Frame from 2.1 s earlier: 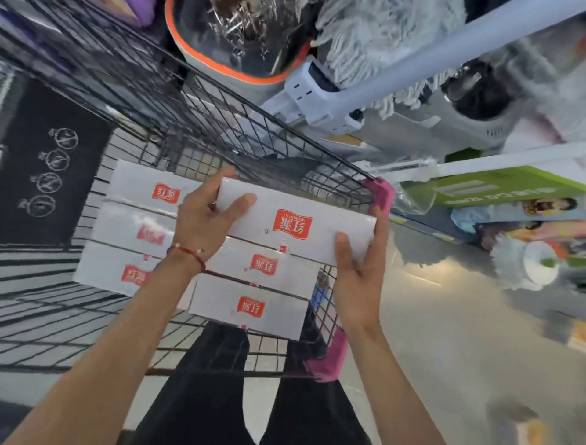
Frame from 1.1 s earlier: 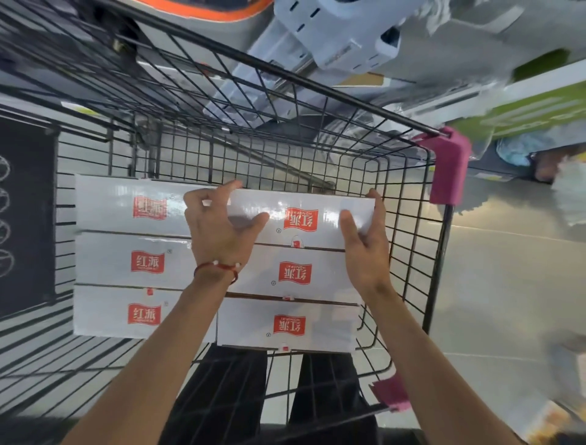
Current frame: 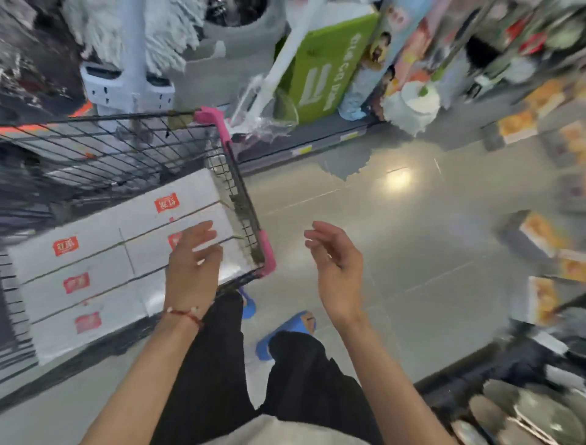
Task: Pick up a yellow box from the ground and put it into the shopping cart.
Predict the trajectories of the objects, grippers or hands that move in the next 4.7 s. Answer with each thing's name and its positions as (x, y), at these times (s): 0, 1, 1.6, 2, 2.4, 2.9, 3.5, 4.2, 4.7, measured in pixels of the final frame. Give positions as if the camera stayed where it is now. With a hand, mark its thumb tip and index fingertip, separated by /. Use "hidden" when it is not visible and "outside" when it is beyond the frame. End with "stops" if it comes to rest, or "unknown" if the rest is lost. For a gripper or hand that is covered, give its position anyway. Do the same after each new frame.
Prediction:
yellow and white snack box: (536, 235) (536, 235) (536, 235) (536, 235) (536, 235) (536, 235) (536, 235) (533, 233) (571, 216)
left hand: (215, 249)/(214, 223) (567, 247)/(577, 234) outside outside outside outside outside (536, 211)/(534, 220) (577, 191)/(565, 195)
right hand: (316, 246)/(312, 229) outside outside outside outside outside outside (566, 232)/(553, 237) outside

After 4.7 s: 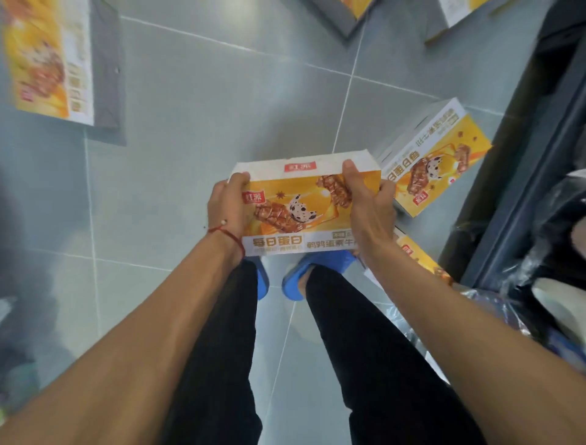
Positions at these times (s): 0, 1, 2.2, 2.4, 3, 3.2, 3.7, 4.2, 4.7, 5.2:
yellow and white snack box: (302, 205) hidden hidden hidden outside outside outside outside outside outside

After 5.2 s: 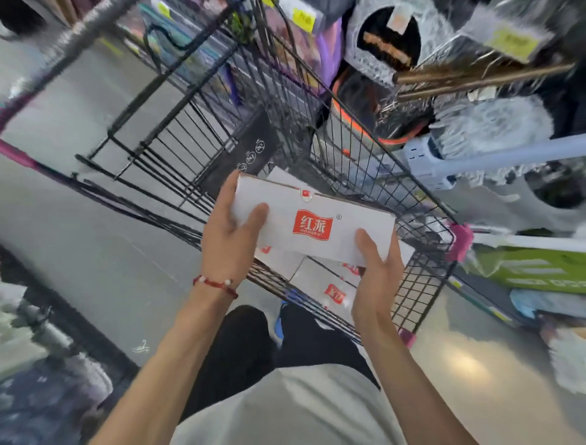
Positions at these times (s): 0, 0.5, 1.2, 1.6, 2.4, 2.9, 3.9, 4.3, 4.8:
yellow and white snack box: (313, 222) (317, 161) (318, 159) (315, 171) (318, 174) (318, 174) hidden hidden hidden
left hand: (263, 205)/(241, 170) (282, 139)/(284, 124) (293, 143)/(290, 132) (297, 154)/(291, 145) (290, 175)/(290, 158) (329, 222)/(347, 215) outside outside outside
right hand: (359, 233)/(371, 216) (347, 175)/(370, 174) (338, 172)/(355, 172) (333, 181)/(348, 183) (339, 204)/(348, 196) (382, 296)/(393, 284) outside outside outside

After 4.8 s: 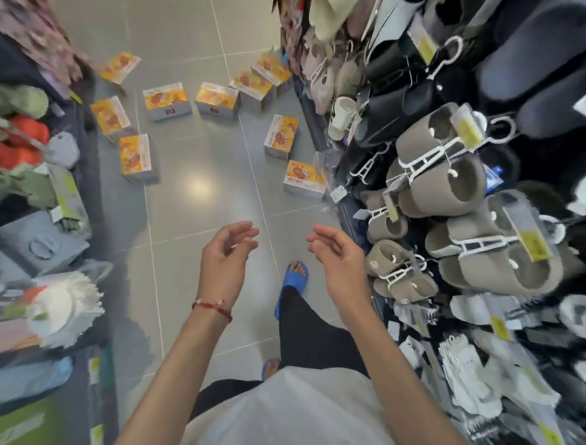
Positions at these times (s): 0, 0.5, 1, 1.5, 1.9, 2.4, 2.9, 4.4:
yellow and white snack box: (305, 179) (305, 179) (305, 179) (305, 179) (306, 177) (302, 179) (291, 179) (278, 92)
left hand: (247, 240)/(251, 225) (253, 116)/(257, 107) (257, 112)/(261, 112) (281, 163)/(281, 165) (296, 176)/(290, 169) (291, 179)/(290, 170) (282, 172)/(275, 167) (257, 63)/(259, 52)
right hand: (315, 244)/(312, 230) (302, 127)/(300, 117) (290, 128)/(291, 124) (302, 183)/(308, 180) (311, 191)/(321, 188) (306, 190)/(316, 191) (293, 184)/(305, 188) (295, 103)/(319, 103)

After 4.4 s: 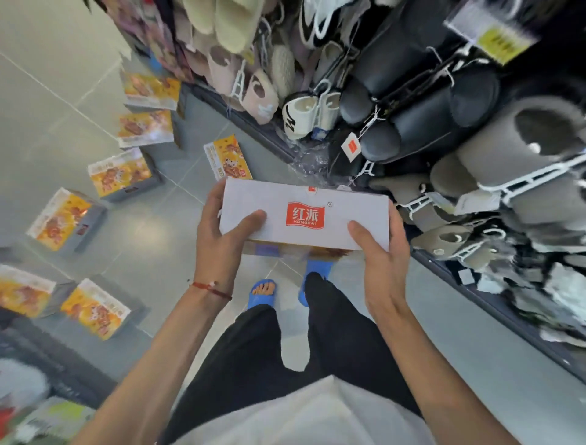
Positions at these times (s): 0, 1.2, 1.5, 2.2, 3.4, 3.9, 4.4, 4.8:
yellow and white snack box: (304, 217) outside outside outside outside outside outside outside
left hand: (261, 213)/(236, 182) outside outside outside outside outside outside outside
right hand: (353, 228)/(374, 201) outside outside outside outside outside outside outside

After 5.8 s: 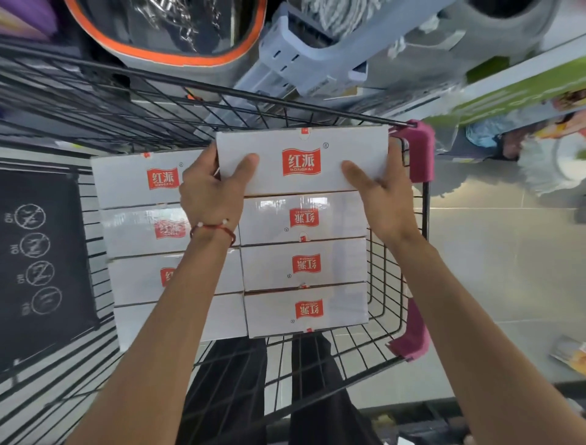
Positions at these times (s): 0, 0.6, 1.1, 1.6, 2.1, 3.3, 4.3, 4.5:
yellow and white snack box: (301, 161) (299, 168) (301, 170) (308, 174) (308, 174) hidden hidden hidden
left hand: (251, 151)/(237, 142) (261, 166)/(226, 146) (259, 174)/(231, 146) (322, 251)/(308, 214) outside outside outside outside
right hand: (345, 161)/(371, 137) (334, 165)/(355, 151) (336, 170)/(355, 156) (384, 243)/(387, 222) outside outside outside outside

